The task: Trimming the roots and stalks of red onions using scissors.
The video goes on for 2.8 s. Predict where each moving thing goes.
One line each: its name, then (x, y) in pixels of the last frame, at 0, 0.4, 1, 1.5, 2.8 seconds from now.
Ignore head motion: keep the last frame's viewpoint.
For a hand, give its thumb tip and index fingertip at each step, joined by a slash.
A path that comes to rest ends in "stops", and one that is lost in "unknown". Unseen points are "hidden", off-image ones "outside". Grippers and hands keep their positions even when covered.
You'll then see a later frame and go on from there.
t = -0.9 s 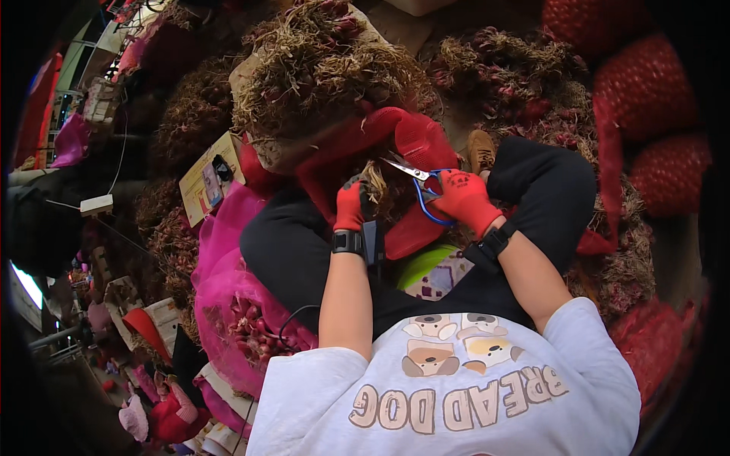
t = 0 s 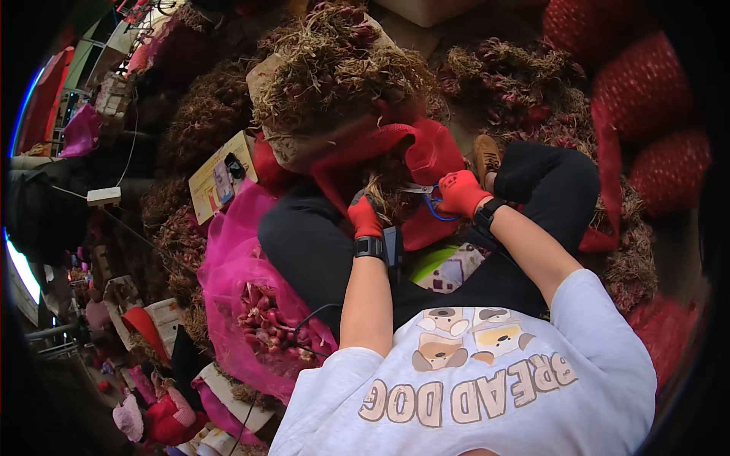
blue-handled scissors: (429, 192) (419, 175) (505, 132) (463, 152) (420, 129)
red onion bunch with dry stalks: (374, 196) (386, 183) hidden hidden (392, 171)
red mesh bag: (399, 165) (399, 165) (426, 160) (411, 174) (408, 167)
left hand: (379, 191)/(375, 182) (400, 209)/(389, 204) (376, 180)/(354, 170) (350, 171)/(347, 171) (396, 183)/(397, 170)
right hand: (438, 208)/(445, 194) (436, 183)/(435, 167) (513, 137)/(521, 129) (484, 162)/(493, 152) (425, 166)/(420, 150)

